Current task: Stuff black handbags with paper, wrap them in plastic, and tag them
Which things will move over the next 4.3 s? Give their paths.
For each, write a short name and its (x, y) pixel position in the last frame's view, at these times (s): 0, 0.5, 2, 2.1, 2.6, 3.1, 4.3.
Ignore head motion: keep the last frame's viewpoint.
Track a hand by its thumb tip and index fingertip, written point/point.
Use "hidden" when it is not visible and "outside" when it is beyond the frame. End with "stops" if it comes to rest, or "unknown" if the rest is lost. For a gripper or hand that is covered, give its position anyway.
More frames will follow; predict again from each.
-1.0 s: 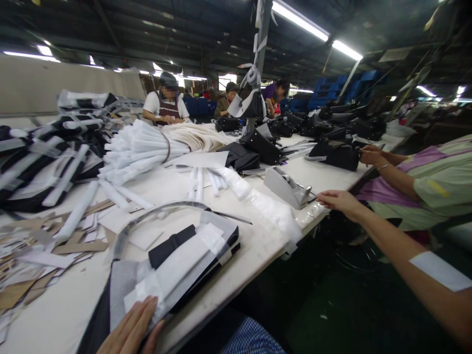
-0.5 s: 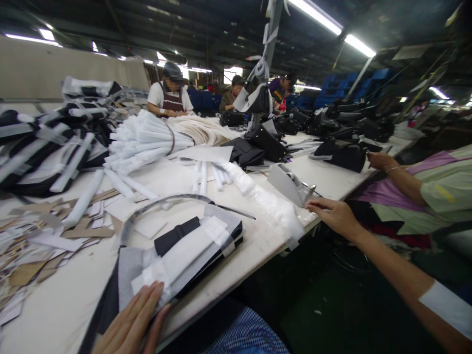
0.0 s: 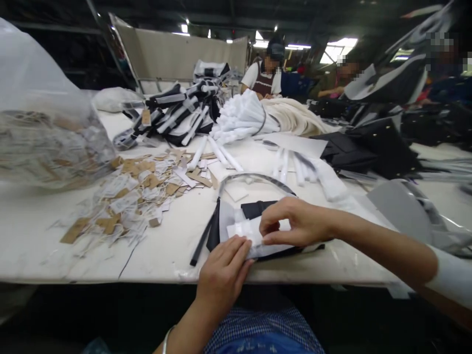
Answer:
piece of clear tape: (255, 234) (237, 233) (240, 230) (238, 226) stops
right hand: (267, 243)/(269, 243) (247, 233)/(244, 231) (241, 235)/(229, 199) (237, 229)/(228, 201) (234, 218)/(230, 212) (232, 201)/(231, 205) (234, 203)/(235, 206)

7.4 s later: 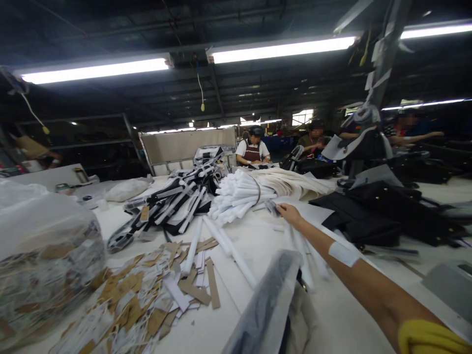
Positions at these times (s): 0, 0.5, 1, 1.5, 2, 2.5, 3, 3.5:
coiled strap in plastic: (272, 207) (358, 292) outside outside outside outside outside outside
right hand: (274, 206)/(275, 209) (391, 321)/(388, 314) outside outside outside outside outside/(270, 340) outside/(280, 298)

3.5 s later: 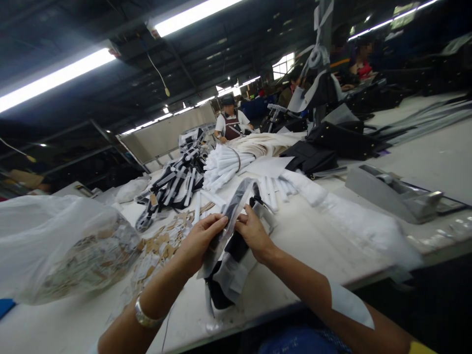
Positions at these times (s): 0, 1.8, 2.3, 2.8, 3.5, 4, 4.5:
black handbag with protective wrapping: (235, 258) hidden hidden (243, 232) (232, 263) (231, 268) (233, 267)
coiled strap in plastic: (233, 220) hidden hidden (228, 223) (225, 220) (233, 220) (239, 213)
brown and white paper strip: hidden hidden hidden (320, 174) (248, 230) (239, 227) (234, 228)
right hand: (227, 219)/(233, 205) (329, 174)/(333, 169) (324, 164)/(328, 160) (314, 169)/(317, 169) (263, 241)/(259, 240) (238, 233)/(230, 227) (239, 227)/(227, 228)

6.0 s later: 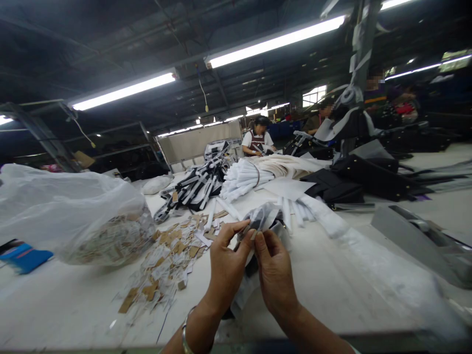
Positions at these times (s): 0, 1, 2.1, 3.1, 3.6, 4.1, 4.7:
black handbag with protective wrapping: (251, 267) (251, 262) (250, 267) hidden hidden (256, 255) (247, 267)
coiled strap in plastic: (257, 220) (256, 220) (253, 222) hidden hidden (247, 220) (246, 221)
brown and white paper strip: (251, 232) (245, 231) (246, 231) hidden hidden (236, 229) (247, 232)
piece of clear tape: hidden hidden hidden hidden outside (429, 270) (248, 234)
right hand: (258, 234)/(254, 230) (249, 234)/(253, 239) (256, 234)/(250, 233) (449, 237)/(460, 246) outside (429, 258)/(427, 263) (251, 236)/(254, 251)

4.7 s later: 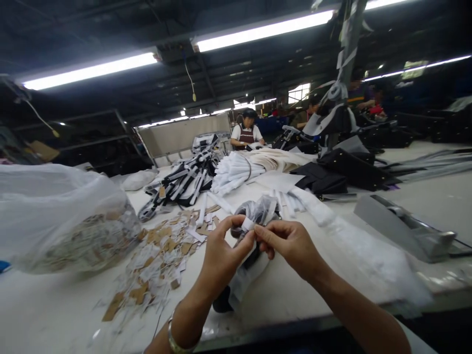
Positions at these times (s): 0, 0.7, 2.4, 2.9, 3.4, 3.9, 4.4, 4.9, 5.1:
black handbag with protective wrapping: (247, 261) (249, 261) hidden (270, 264) stops
coiled strap in plastic: (247, 213) (258, 218) hidden (267, 221) hidden hidden hidden hidden hidden
brown and white paper strip: (248, 225) (253, 231) hidden (258, 228) stops
brown and white hang tags on string: hidden hidden hidden hidden (173, 231) (203, 235) (201, 264) (232, 258) (258, 267)
left hand: (251, 232)/(246, 223) (253, 234)/(251, 229) (199, 252)/(199, 234) (188, 250)/(186, 248) (175, 217)/(176, 220) (198, 193)/(203, 184) (217, 201)/(222, 190) (216, 192)/(218, 181) (240, 196)/(244, 183)
right hand: (256, 229)/(258, 244) (256, 232)/(268, 251) unknown

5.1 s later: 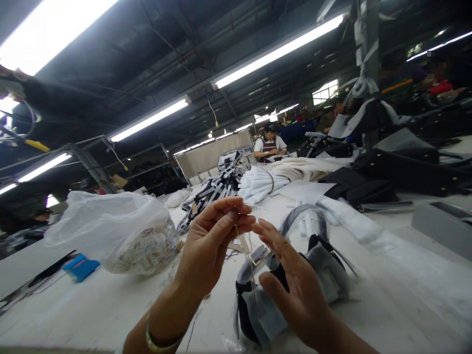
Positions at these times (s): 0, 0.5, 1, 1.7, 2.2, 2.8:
brown and white hang tags on string: (249, 267) (272, 273) (298, 326) (250, 304) (248, 306) (244, 313)
left hand: (237, 213)/(239, 203) (249, 246)/(252, 235) (249, 261)/(254, 261) (232, 258)/(231, 264) (217, 265)/(221, 258) (229, 275)/(229, 260)
right hand: (256, 274)/(259, 229) (278, 279)/(272, 282) (270, 279)/(269, 287) (257, 296)/(260, 281) (273, 309)/(253, 285) (262, 321)/(243, 312)

